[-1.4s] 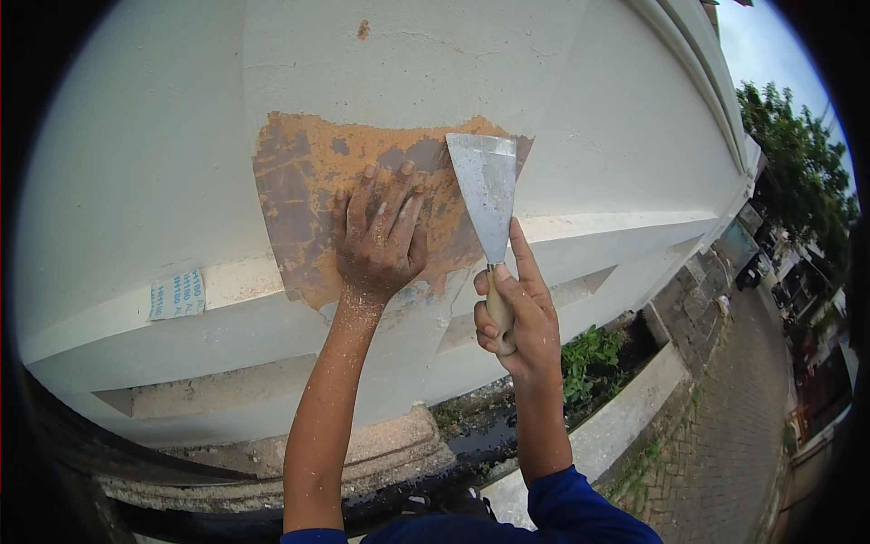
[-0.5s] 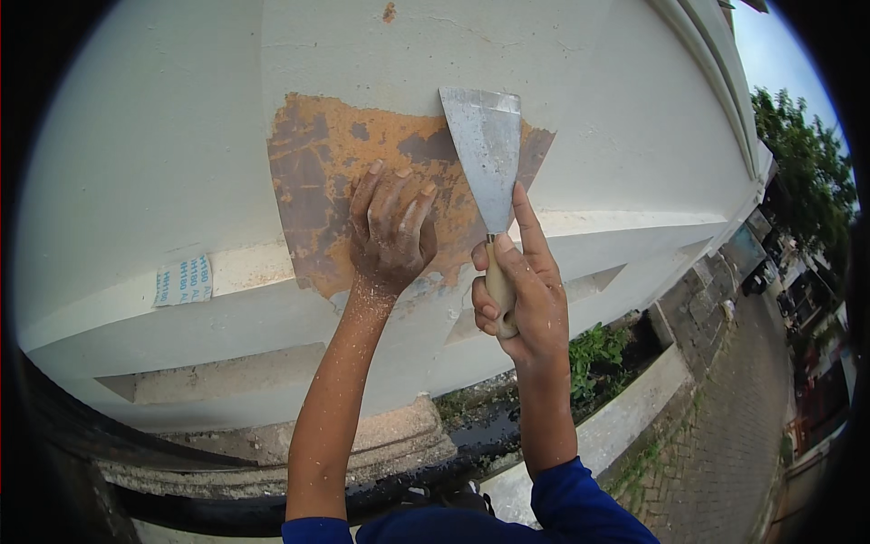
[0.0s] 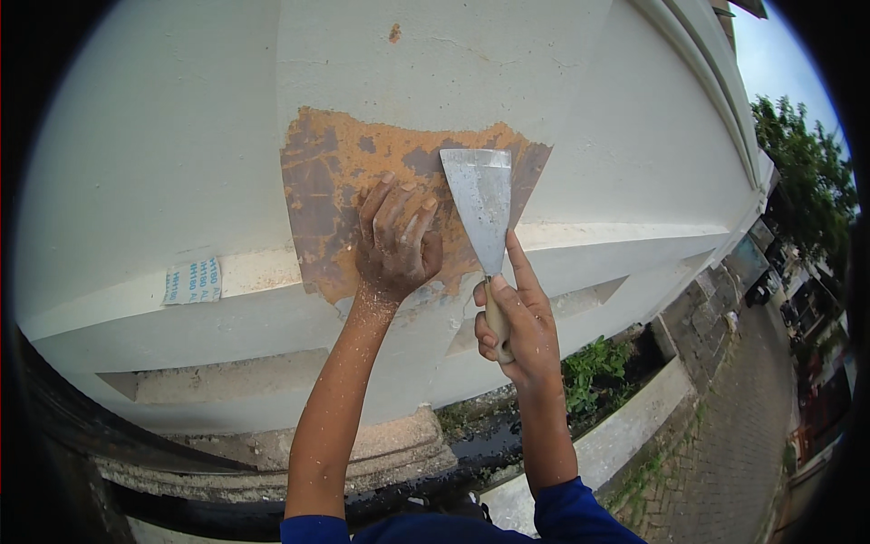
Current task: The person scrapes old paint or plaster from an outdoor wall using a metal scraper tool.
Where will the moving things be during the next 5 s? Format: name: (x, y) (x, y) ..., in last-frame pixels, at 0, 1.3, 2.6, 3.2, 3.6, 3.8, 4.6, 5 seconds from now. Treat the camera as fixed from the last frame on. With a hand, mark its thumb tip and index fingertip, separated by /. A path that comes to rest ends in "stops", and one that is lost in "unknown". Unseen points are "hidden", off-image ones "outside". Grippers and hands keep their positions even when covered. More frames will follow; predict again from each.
metal scraper with beige handle: (487, 245) (461, 246) hidden hidden outside (518, 541) outside (463, 531)
left hand: (419, 222)/(432, 200) (373, 247)/(366, 220) (402, 142)/(391, 50) (422, 509)/(422, 489) (350, 517)/(339, 500) (397, 484)/(397, 459) (429, 506)/(423, 493) (423, 512)/(420, 499)
right hand: (496, 277)/(505, 237) (466, 274)/(479, 231) outside outside outside outside/(510, 543) outside outside/(475, 527)

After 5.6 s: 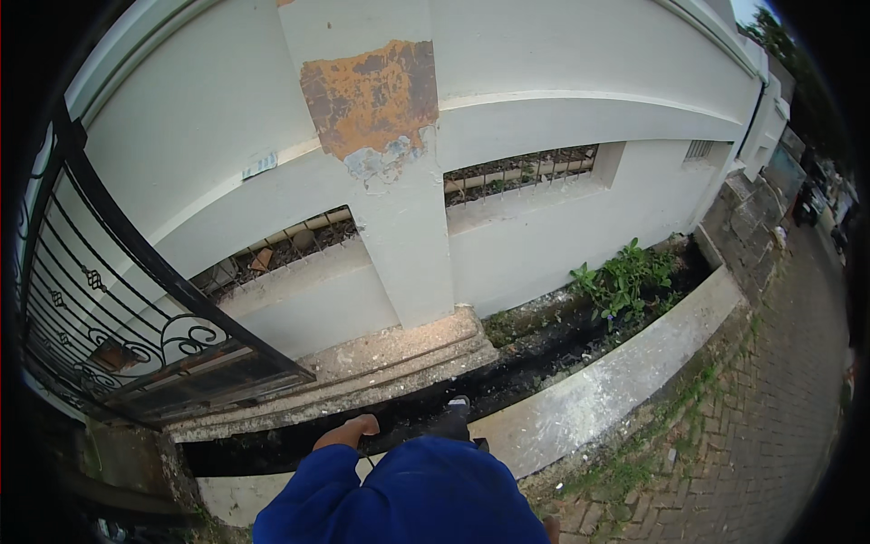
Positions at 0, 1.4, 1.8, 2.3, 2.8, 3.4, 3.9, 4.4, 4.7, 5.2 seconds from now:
metal scraper with beige handle: hidden (562, 369) (533, 282) (539, 275) (520, 209) (466, 114) (466, 94) (466, 83) (467, 82) (471, 93)
left hand: (385, 431)/(384, 431) (365, 32)/(356, 7) (349, 35)/(345, 14) (340, 37)/(345, 14) (347, 34)/(352, 13) (351, 38)/(350, 15) (353, 44)/(358, 19) unknown
right hand: (550, 513)/(544, 518) (559, 373)/(559, 375) (530, 296)/(530, 294) (532, 286)/(539, 280) (512, 227)/(528, 215) (467, 135)/(472, 119) (468, 110)/(470, 97) (468, 102)/(469, 90) (470, 101)/(470, 89) (474, 105)/(484, 93)

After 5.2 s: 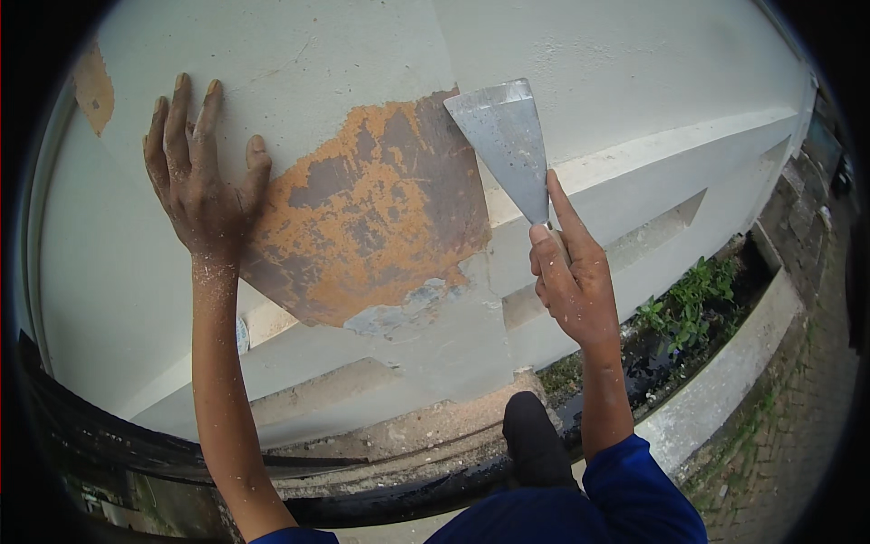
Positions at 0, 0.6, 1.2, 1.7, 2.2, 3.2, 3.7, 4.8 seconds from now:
metal scraper with beige handle: (526, 190) (558, 240) (598, 425) (592, 436) (615, 460) (544, 438) (522, 440) (521, 388)
left hand: (246, 134)/(228, 81) (250, 129)/(226, 80) (262, 117)/(214, 77) (265, 124)/(217, 78) (258, 123)/(216, 73) (364, 192)/(329, 142) (409, 257)/(406, 214) (294, 158)/(252, 108)
right hand: (539, 230)/(550, 182) (556, 282)/(570, 236) (590, 449)/(609, 418) (589, 462)/(604, 429) (619, 481)/(627, 453) (552, 464)/(554, 436) (538, 463)/(535, 438) (536, 421)/(531, 392)

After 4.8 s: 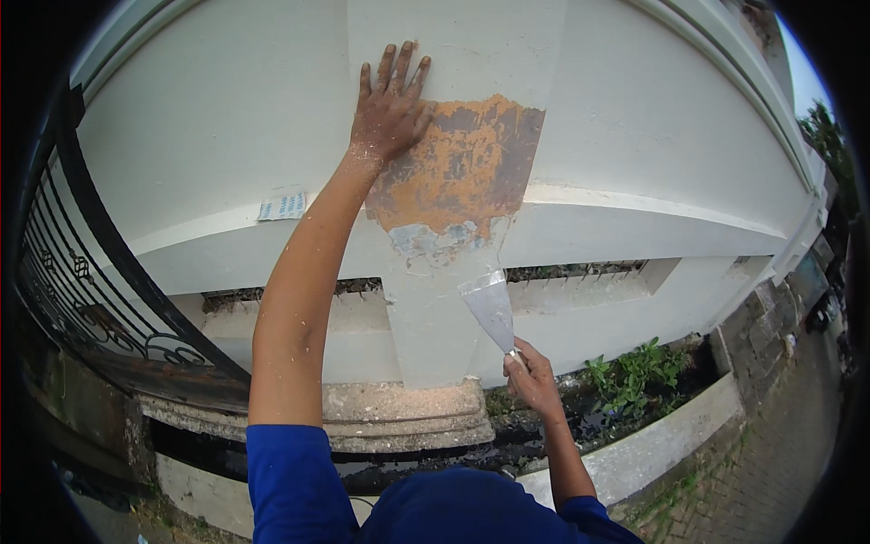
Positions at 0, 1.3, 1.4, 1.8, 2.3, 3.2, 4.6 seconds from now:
metal scraper with beige handle: (500, 330) (484, 176) (483, 185) (479, 174) (476, 184) (471, 181) (460, 172)
left hand: (429, 103)/(428, 60) (430, 151)/(428, 126) (428, 151)/(426, 126) (428, 152)/(428, 125) (431, 151)/(427, 128) (431, 150)/(425, 125) (421, 147)/(418, 121)
right hand: (507, 359)/(505, 339) (487, 198)/(502, 170) (484, 202)/(499, 174) (482, 196)/(498, 169) (477, 200)/(493, 173) (472, 196)/(490, 168) (457, 194)/(477, 167)

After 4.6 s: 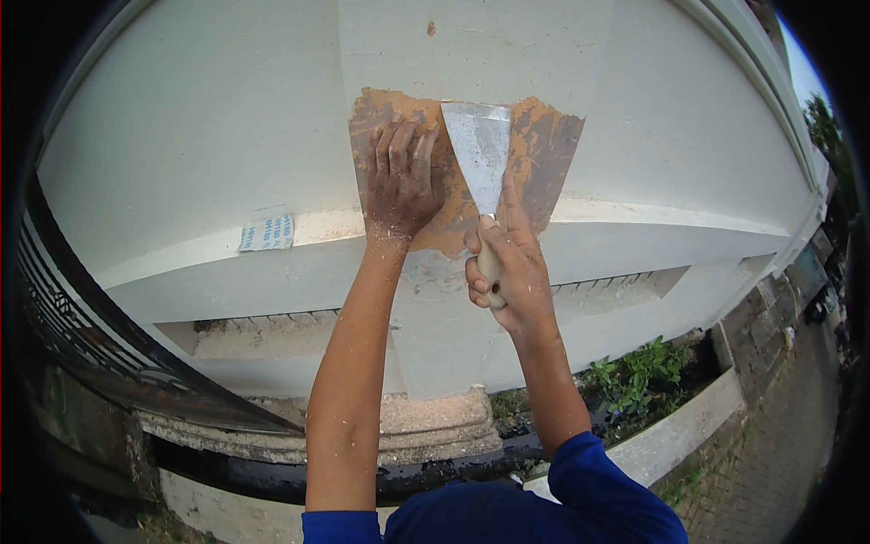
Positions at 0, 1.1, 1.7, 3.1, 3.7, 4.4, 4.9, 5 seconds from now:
metal scraper with beige handle: (484, 192) (498, 191) (507, 192) (480, 199) (512, 410) (573, 480) (578, 489) (579, 486)
left hand: (432, 158)/(429, 126) (422, 160)/(420, 126) (420, 163)/(420, 128) (425, 161)/(414, 124) (424, 165)/(418, 124) (551, 265)/(548, 254) (540, 250)/(549, 238) (535, 253)/(543, 242)
right hand: (484, 223)/(501, 184) (504, 220)/(519, 183) (510, 223)/(524, 183) (484, 222)/(500, 181) (514, 426)/(523, 404) (564, 494)/(585, 477) (568, 503)/(589, 487) (567, 502)/(588, 485)

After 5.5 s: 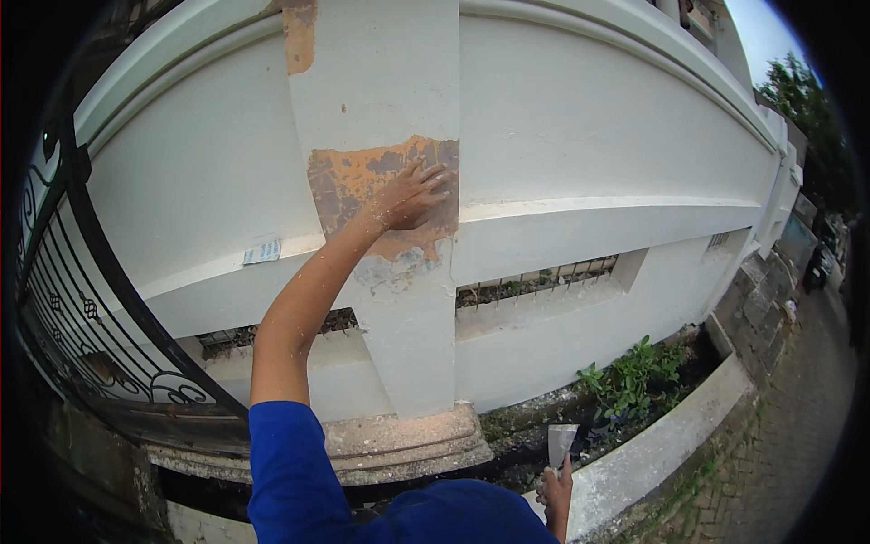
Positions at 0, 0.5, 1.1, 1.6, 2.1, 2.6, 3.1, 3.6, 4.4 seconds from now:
metal scraper with beige handle: (557, 458) (591, 459) (581, 433) (578, 443) (550, 376) (440, 224) (423, 199) (416, 197) (427, 212)
left hand: (428, 208)/(446, 191) (404, 145)/(406, 106) (441, 209)/(439, 164) (447, 236)/(449, 188) (377, 172)/(385, 136) (378, 176)/(372, 146) (374, 182)/(365, 152) stops
right hand: (547, 473)/(569, 456) (581, 475)/(601, 460) (575, 449)/(590, 432) (572, 458)/(587, 437) (544, 399)/(559, 371) (440, 245)/(458, 217) (428, 219)/(440, 196) (420, 214)/(433, 191) (427, 222)/(441, 201)

